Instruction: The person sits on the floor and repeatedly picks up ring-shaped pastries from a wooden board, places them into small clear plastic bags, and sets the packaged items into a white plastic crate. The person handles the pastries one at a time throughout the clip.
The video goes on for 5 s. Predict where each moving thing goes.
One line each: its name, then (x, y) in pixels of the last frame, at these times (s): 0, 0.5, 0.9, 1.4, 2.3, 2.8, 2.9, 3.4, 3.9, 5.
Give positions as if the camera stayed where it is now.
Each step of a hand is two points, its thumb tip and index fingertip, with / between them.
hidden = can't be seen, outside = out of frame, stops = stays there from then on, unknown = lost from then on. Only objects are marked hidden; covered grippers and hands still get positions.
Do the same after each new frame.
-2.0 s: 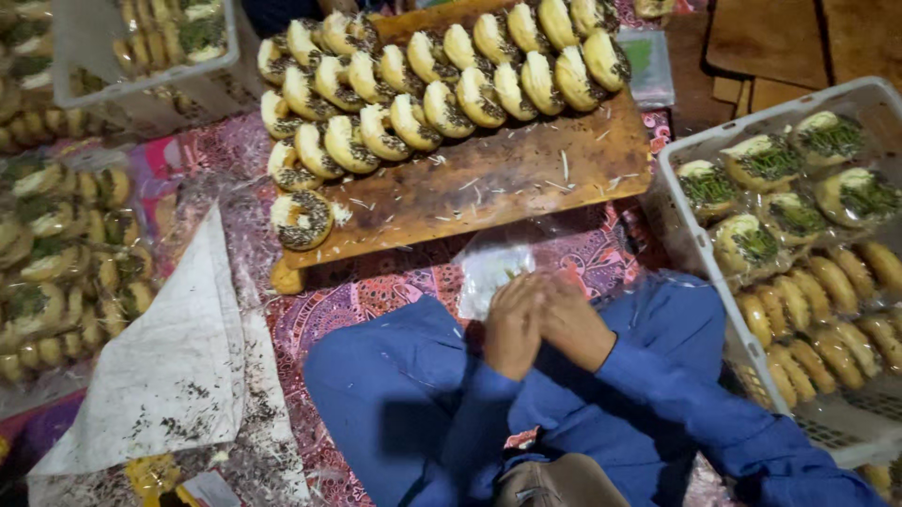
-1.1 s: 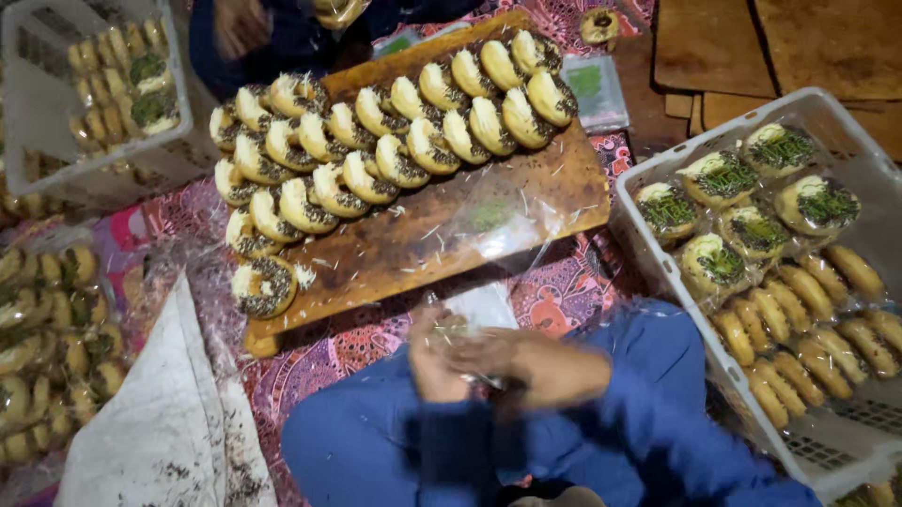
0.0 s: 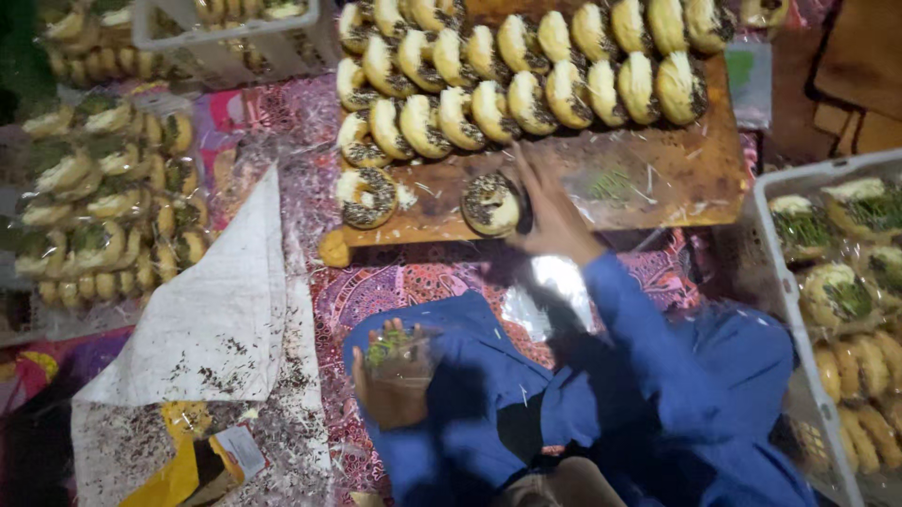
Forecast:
ring pastry with cheese and chocolate sprinkles: (490, 204) (482, 320) (493, 333) (491, 359) (603, 391) (540, 428) (510, 413) (442, 350) (509, 279) (519, 278)
small clear plastic bag with green print: (397, 353) (427, 304) (455, 305) (470, 340) (593, 389) (535, 428) (509, 408) (441, 350) (508, 279) (519, 278)
small clear plastic bag with green print: (615, 192) (615, 192) (615, 192) (615, 192) (615, 192) (615, 192) (615, 192) (615, 192) (604, 244) hidden
left hand: (356, 349)/(375, 328) (375, 312)/(401, 272) (392, 328)/(405, 267) (436, 375)/(404, 275) (574, 414)/(568, 404) (519, 423)/(516, 421) (475, 383)/(476, 386) (416, 360)/(410, 369) (524, 280)/(509, 256) (545, 310)/(554, 306)
right hand: (498, 236)/(514, 148) (484, 347)/(550, 257) (505, 360)/(575, 287) (501, 388)/(575, 291) (637, 409)/(636, 353) (619, 329)/(623, 303) (617, 338)/(624, 300) (483, 344)/(481, 355) (629, 269)/(633, 273) (611, 345)/(606, 310)

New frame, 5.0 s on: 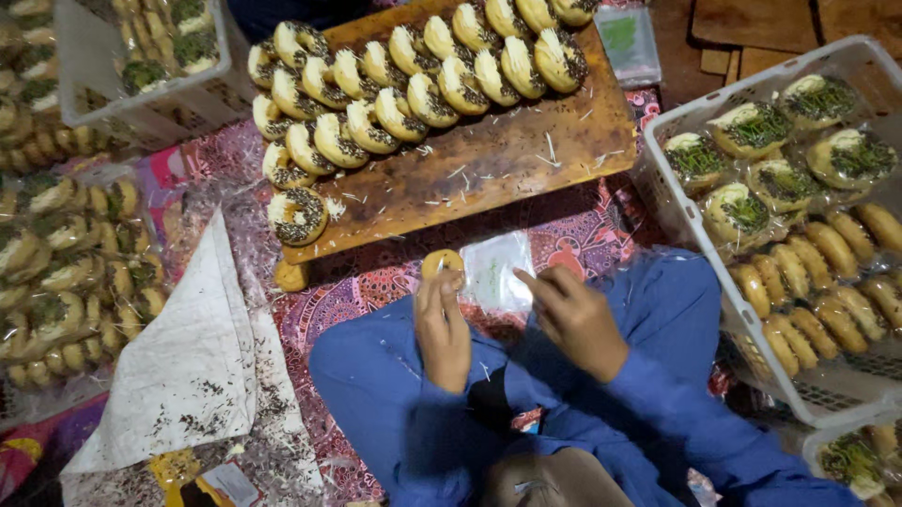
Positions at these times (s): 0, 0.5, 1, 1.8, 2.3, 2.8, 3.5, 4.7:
ring pastry with cheese and chocolate sprinkles: (560, 59) (560, 59) (560, 59) (560, 59) (560, 59) (560, 59) (560, 59) (591, 119)
small clear plastic bag with green print: hidden (515, 348) (519, 353) (520, 352) (529, 350) (534, 340) (516, 321) (403, 294)
left hand: (464, 290)/(477, 286) (471, 301)/(500, 297) (481, 308)/(514, 298) (476, 306)/(510, 289) (482, 304)/(517, 299) (481, 302)/(510, 304) (521, 315)/(529, 295) (366, 281)/(375, 263)
right hand: (530, 309)/(515, 277) (510, 334)/(501, 316) (509, 350)/(495, 333) (520, 342)/(494, 320) (517, 314)/(530, 277) (551, 314)/(511, 292) (538, 330)/(526, 302) (587, 145)/(624, 67)

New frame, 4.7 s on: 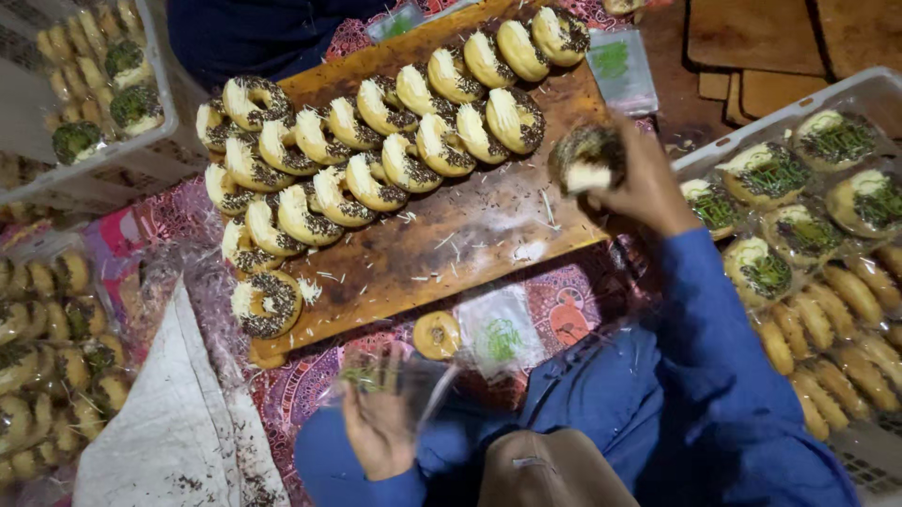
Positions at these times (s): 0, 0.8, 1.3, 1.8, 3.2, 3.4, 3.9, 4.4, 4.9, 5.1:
ring pastry with cheese and chocolate sprinkles: (588, 161) (454, 437) (396, 433) (503, 506) (383, 431) (390, 409) (409, 335) (419, 330) stops
ring pastry with cheese and chocolate sprinkles: (514, 120) (514, 120) (514, 120) (514, 120) (514, 120) (514, 120) (514, 120) (514, 120) (495, 111) (539, 147)
small clear plastic bag with green print: (392, 386) (417, 367) (400, 383) (500, 447) (386, 428) (393, 409) (411, 334) (419, 330) stops
small clear plastic bag with green print: hidden hidden hidden hidden hidden hidden (488, 327) (499, 351) (436, 386) (402, 395)
left hand: (348, 380)/(357, 349) (371, 398)/(370, 344) (402, 417)/(404, 347) (428, 455)/(418, 409) (350, 469)/(349, 475) (357, 438)/(362, 440) (408, 343)/(392, 331) (509, 375)/(484, 337) (383, 384)/(390, 355) (346, 402)/(361, 369)
right hand: (585, 186)/(622, 97) (455, 439)/(501, 323) (438, 454)/(465, 357) (494, 492)/(441, 441) (420, 423)/(437, 423) (469, 348)/(480, 354) (500, 309)/(504, 305) (526, 370)/(516, 298) (482, 119)/(551, 68) (527, 174)/(562, 90)

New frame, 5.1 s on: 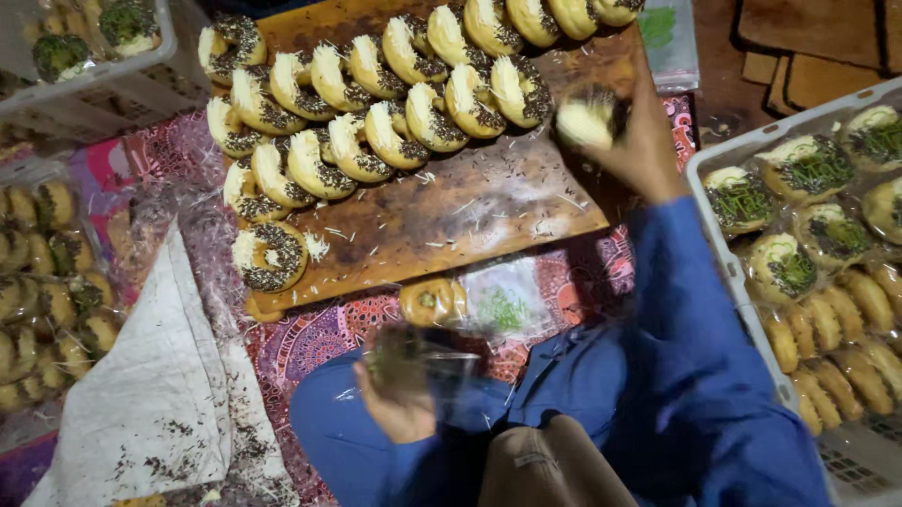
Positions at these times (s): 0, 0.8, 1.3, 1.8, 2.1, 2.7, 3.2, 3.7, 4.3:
ring pastry with cheese and chocolate sprinkles: (433, 301) (433, 301) (433, 301) (433, 301) (433, 301) (433, 301) (433, 301) (437, 300) (416, 292)
ring pastry with cheese and chocolate sprinkles: (591, 120) (513, 327) (457, 396) (516, 427) outside outside (397, 411) (657, 362) (852, 351)
small clear plastic bag with green print: (433, 301) (433, 301) (433, 301) (433, 301) (433, 301) (433, 301) (433, 301) (437, 300) (416, 292)
small clear plastic bag with green print: (416, 366) (421, 316) (448, 366) (511, 400) (570, 475) (457, 487) (398, 406) (651, 358) (841, 348)
left hand: (357, 368)/(374, 336) (345, 346)/(390, 300) (390, 410)/(398, 332) (458, 430)/(445, 384) (547, 494)/(544, 482) outside (364, 445)/(362, 459) (484, 358)/(464, 323) (451, 311)/(435, 256)
right hand: (572, 147)/(627, 57) (500, 352)/(589, 240) (452, 444)/(534, 353) (525, 471)/(517, 429) (606, 501)/(585, 446) (576, 469)/(551, 421) (425, 410)/(444, 415) (675, 400)/(701, 365) (872, 383)/outside

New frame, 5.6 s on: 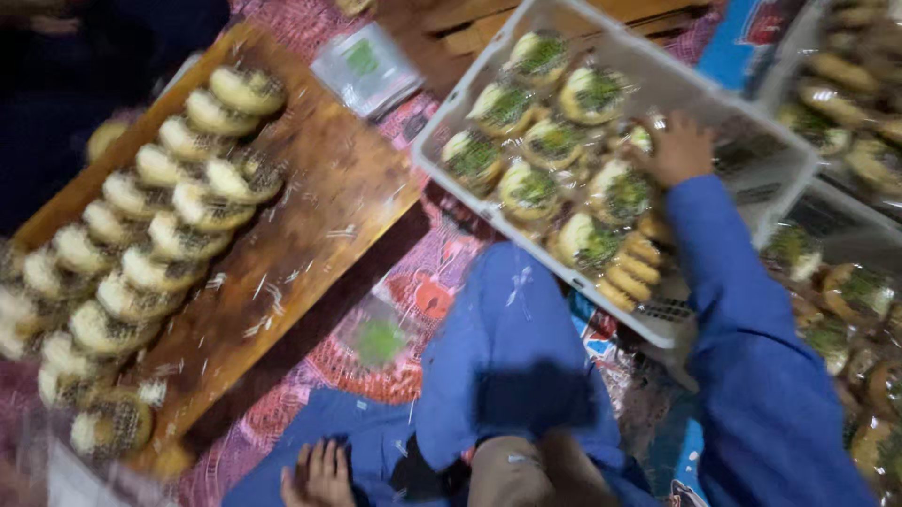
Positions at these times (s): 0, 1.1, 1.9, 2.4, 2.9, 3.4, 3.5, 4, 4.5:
ring pastry with cheese and chocolate sprinkles: (636, 144) hidden (639, 166) stops
ring pastry with cheese and chocolate sprinkles: (244, 177) (244, 177) (244, 177) (244, 177) (252, 188) (276, 246) (274, 301) (254, 461) outside
small clear plastic bag with green print: (636, 144) hidden (639, 166) stops
small clear plastic bag with green print: hidden (378, 347) (384, 386) (314, 432) (322, 429) (280, 411) (271, 412) (240, 465) outside
left hand: (290, 454)/(313, 428) (364, 461)/(366, 448) (440, 409)/(426, 376) (310, 414)/(318, 389) (293, 446)/(303, 405) (227, 451)/(251, 401) (221, 452)/(242, 404) (239, 480)/(207, 428) (297, 488)/(295, 470)
right hand: (622, 153)/(638, 115) (378, 315)/(380, 310) (432, 415)/(418, 401) (347, 452)/(314, 414) (241, 206)/(263, 134) (287, 276)/(279, 194) (285, 322)/(285, 225) (282, 493)/(238, 411) (343, 494)/(278, 483)

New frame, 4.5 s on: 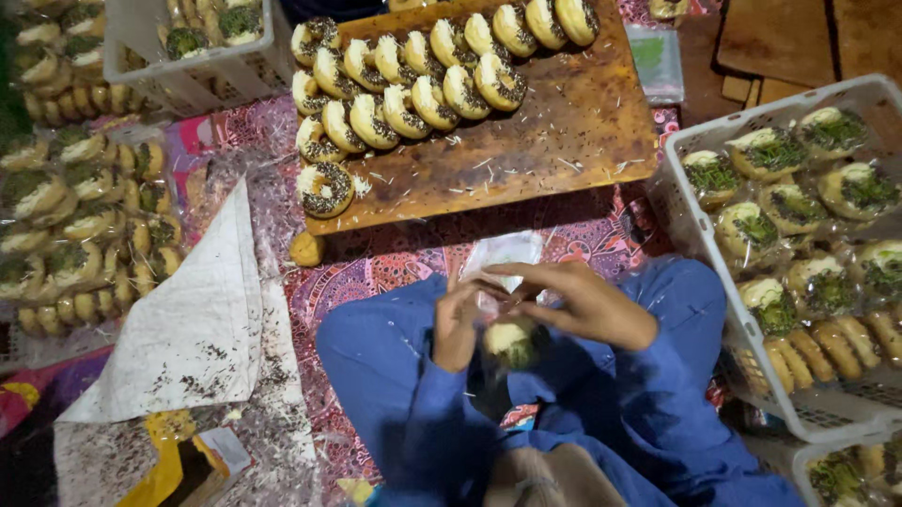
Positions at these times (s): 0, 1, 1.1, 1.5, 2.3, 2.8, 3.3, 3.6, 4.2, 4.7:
ring pastry with cheese and chocolate sprinkles: (513, 342) (440, 339) (421, 305) (393, 311) (429, 252) (429, 245) (429, 245) (429, 245) hidden hidden
ring pastry with cheese and chocolate sprinkles: (500, 82) (500, 82) (500, 82) (500, 82) (500, 82) (500, 82) (503, 78) (547, 132) (483, 267) (439, 274)
small clear plastic bag with green print: (512, 334) (440, 330) (423, 300) (394, 310) (429, 253) (429, 245) (429, 245) (429, 245) hidden hidden
small clear plastic bag with green print: hidden hidden hidden hidden (501, 268) (517, 247) (459, 297) (426, 305) (425, 269) (438, 272)
left hand: (481, 295)/(485, 283) (402, 285)/(407, 288) (381, 284)/(385, 281) (369, 319)/(373, 325) (458, 271)/(439, 257) (532, 284)/(481, 240) (431, 278)/(441, 259) (396, 285)/(405, 268) (379, 274)/(409, 243) (408, 281)/(421, 242)
right hand: (529, 315)/(501, 273) (487, 314)/(473, 281) (455, 282)/(464, 282) (464, 292)/(473, 295) (508, 274)/(507, 270) (520, 267)/(532, 216) (491, 98)/(545, 47) (557, 170)/(588, 88) (485, 296)/(536, 196) (497, 289)/(489, 223)

